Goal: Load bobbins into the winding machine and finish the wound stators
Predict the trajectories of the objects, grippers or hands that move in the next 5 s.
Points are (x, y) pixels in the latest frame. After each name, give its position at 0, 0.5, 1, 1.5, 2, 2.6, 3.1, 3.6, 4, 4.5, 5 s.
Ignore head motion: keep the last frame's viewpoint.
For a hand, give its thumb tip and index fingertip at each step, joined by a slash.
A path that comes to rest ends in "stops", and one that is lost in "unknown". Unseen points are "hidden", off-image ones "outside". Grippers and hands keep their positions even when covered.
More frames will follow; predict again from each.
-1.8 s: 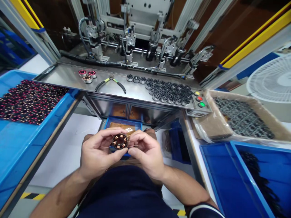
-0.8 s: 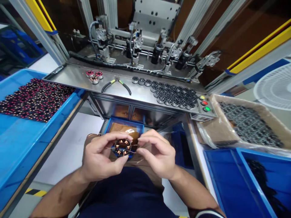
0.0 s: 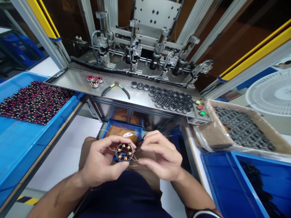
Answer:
copper-wound stator: (124, 153) (131, 156) (132, 152) (133, 147) (134, 143) (134, 152) (134, 149) (131, 149) (136, 155) (137, 152) (131, 149)
left hand: (129, 161)/(132, 143) (136, 168)/(138, 148) (137, 159)/(133, 142) (132, 160)/(135, 138) (123, 153)/(133, 139) (130, 157)/(135, 147) (132, 159)/(125, 142) (130, 159)/(123, 142) (133, 155)/(137, 150) (134, 155)/(134, 146) (102, 158)/(117, 133)
right hand: (138, 162)/(139, 151) (137, 168)/(138, 167) (145, 157)/(144, 155) (144, 149)/(142, 151) (145, 146)/(144, 150) (144, 156)/(142, 157) (143, 143)/(142, 152) (141, 142)/(140, 151) (145, 156)/(142, 157) (143, 159)/(143, 147) (143, 146)/(138, 150)

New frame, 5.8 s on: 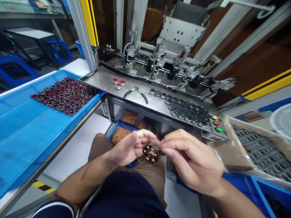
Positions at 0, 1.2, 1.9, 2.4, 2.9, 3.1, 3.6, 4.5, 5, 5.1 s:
copper-wound stator: (151, 154) (159, 149) (150, 140) (157, 151) (152, 144) (152, 142) (149, 154) (148, 147) stops
left hand: (136, 136)/(152, 141) (155, 162)/(150, 138) (148, 150)/(146, 136) (151, 163)/(152, 138) (152, 152)/(157, 136) (149, 146)/(160, 135) (145, 161)/(155, 148) (148, 155)/(151, 140) (144, 153)/(149, 141) (143, 154)/(150, 143)
right hand: (165, 147)/(161, 151) (172, 143)/(170, 149) (155, 153)/(153, 158) (161, 158)/(153, 145) (170, 159)/(172, 145) (164, 159)/(169, 150) (169, 149)/(168, 151) (165, 163)/(157, 157) (168, 176)/(170, 156) (160, 175)/(164, 155)

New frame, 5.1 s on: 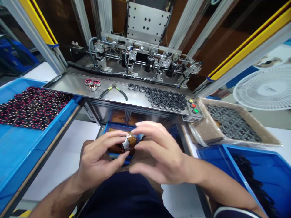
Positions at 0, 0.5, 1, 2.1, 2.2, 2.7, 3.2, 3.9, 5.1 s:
copper-wound stator: (125, 144) (93, 141) (88, 134) (108, 138) (108, 138) (108, 139) (109, 141) (112, 146) (111, 143)
green and black wire cutters: (114, 90) (114, 90) (116, 87) (127, 157) (126, 157) (128, 158) (127, 159) (128, 159) (134, 165)
left hand: (124, 152)/(126, 140) (97, 148)/(94, 135) (90, 140)/(87, 128) (112, 144)/(108, 130) (111, 144)/(107, 131) (107, 142)/(107, 134) (109, 146)/(109, 138) (111, 152)/(112, 144) (109, 152)/(105, 139)
right hand: (135, 170)/(138, 149) (112, 113)/(115, 105) (112, 99)/(116, 89) (130, 171)/(119, 146) (129, 171)/(118, 148) (132, 170)/(121, 146) (132, 171)/(119, 148) (132, 171)/(121, 145) (145, 184)/(130, 152)

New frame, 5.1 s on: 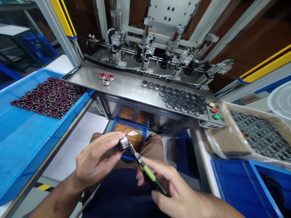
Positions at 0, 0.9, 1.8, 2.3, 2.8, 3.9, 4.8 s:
copper-wound stator: (123, 143) (123, 144) (76, 146) (38, 134) (61, 121) hidden hidden
green and black wire cutters: (147, 171) (149, 158) (133, 85) (132, 82) hidden (126, 80) (129, 87)
copper-wound stator: (106, 81) (106, 81) (106, 81) (106, 81) (106, 81) (96, 78) (122, 145)
left hand: (119, 151)/(119, 140) (120, 151)/(122, 143) (74, 152)/(68, 138) (40, 136)/(40, 129) (63, 126)/(66, 118) (104, 83)/(94, 66) (125, 151)/(113, 132)
right hand: (156, 192)/(144, 157) (150, 178)/(140, 150) (134, 94)/(134, 82) (128, 86)/(133, 83) unknown

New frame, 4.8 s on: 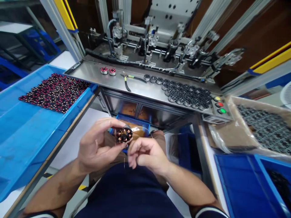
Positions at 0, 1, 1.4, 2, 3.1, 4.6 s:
copper-wound stator: (124, 136) (125, 136) (131, 140) (128, 139) (124, 138) (124, 141)
left hand: (127, 142)/(115, 122) (131, 146)/(120, 114) (130, 149)/(123, 120) (134, 147)/(131, 129) (130, 147)/(125, 130) (128, 147)/(127, 129)
right hand: (137, 160)/(133, 152) (134, 149)/(140, 152) (137, 146)/(144, 143) (137, 145)/(141, 145) (134, 147)/(138, 137) (136, 151)/(133, 148)

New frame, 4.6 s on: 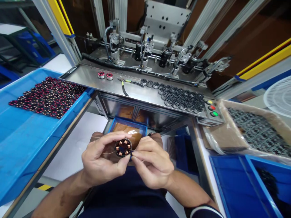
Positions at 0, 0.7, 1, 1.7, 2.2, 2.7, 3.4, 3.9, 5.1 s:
copper-wound stator: (123, 148) (131, 153) (130, 153) (132, 144) (134, 148) (135, 143) (133, 148) (139, 155) (137, 145)
left hand: (126, 153)/(126, 136) (136, 166)/(136, 143) (135, 162)/(128, 145) (126, 151)/(134, 138) (115, 158)/(119, 142) (129, 157)/(130, 141) (130, 160)/(123, 144) (135, 156)/(139, 149) (134, 149)/(143, 143)
right hand: (135, 158)/(133, 156) (139, 165)/(138, 163) (144, 159)/(142, 157) (143, 148)/(140, 151) (145, 144)/(144, 150) (146, 148)/(144, 152) (143, 142)/(142, 151) (147, 161)/(147, 156) (151, 149)/(148, 152)

